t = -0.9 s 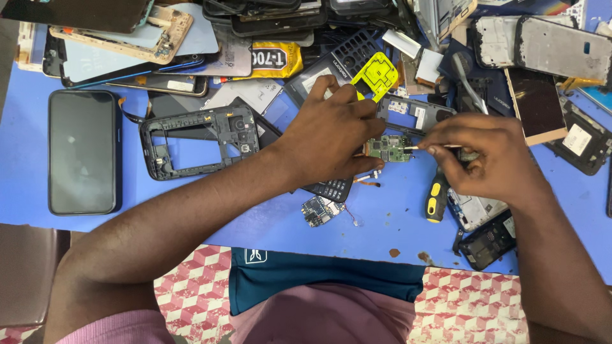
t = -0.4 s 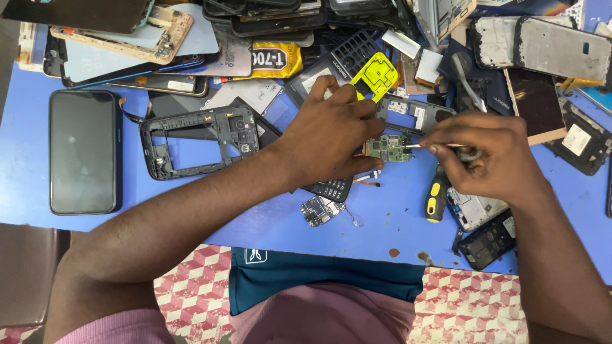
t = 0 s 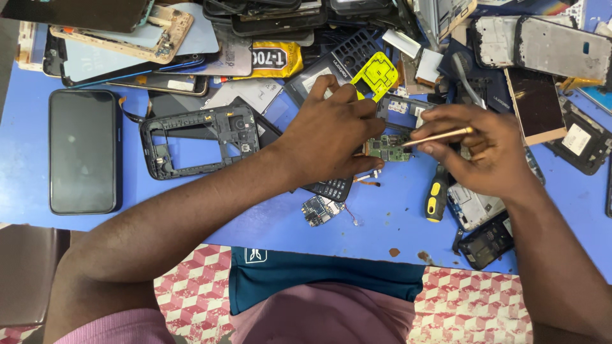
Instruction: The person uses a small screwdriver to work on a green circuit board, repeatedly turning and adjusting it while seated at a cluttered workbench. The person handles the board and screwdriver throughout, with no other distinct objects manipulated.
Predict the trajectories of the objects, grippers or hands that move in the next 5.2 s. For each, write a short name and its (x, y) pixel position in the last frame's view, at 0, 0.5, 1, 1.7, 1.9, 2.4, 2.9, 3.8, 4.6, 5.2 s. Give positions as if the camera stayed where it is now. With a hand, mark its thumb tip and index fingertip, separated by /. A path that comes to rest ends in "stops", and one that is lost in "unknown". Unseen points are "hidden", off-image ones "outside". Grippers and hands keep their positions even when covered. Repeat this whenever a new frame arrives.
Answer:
small copper-colored screwdriver: (438, 137) (445, 132) (441, 137) (419, 139) (421, 137) (414, 145) (413, 148) (413, 151) (416, 141) (436, 133)
right hand: (429, 146)/(427, 113) (435, 132)/(436, 108) (432, 140)/(430, 122) (434, 150)/(427, 151) (442, 145)/(435, 146) (429, 152)/(423, 156) (427, 154)/(421, 159) (425, 163)/(419, 165) (434, 151)/(420, 150) (436, 130)/(436, 121)

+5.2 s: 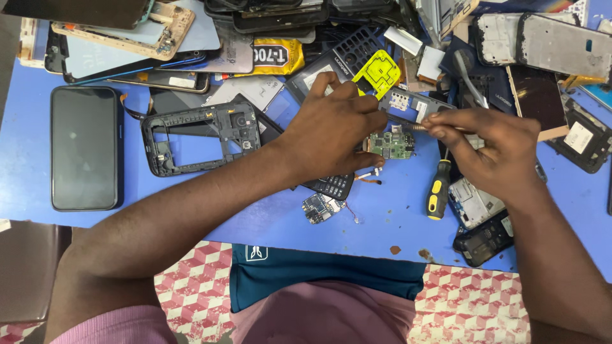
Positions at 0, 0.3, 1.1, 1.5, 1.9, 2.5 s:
small copper-colored screwdriver: (438, 129) (448, 121) (448, 129) (440, 132) (439, 131) (470, 119)
right hand: (438, 126)/(437, 117) (454, 113)/(450, 106) (449, 121)/(447, 111) (439, 125)/(435, 117) (436, 125)/(430, 116) (476, 110)/(472, 103)

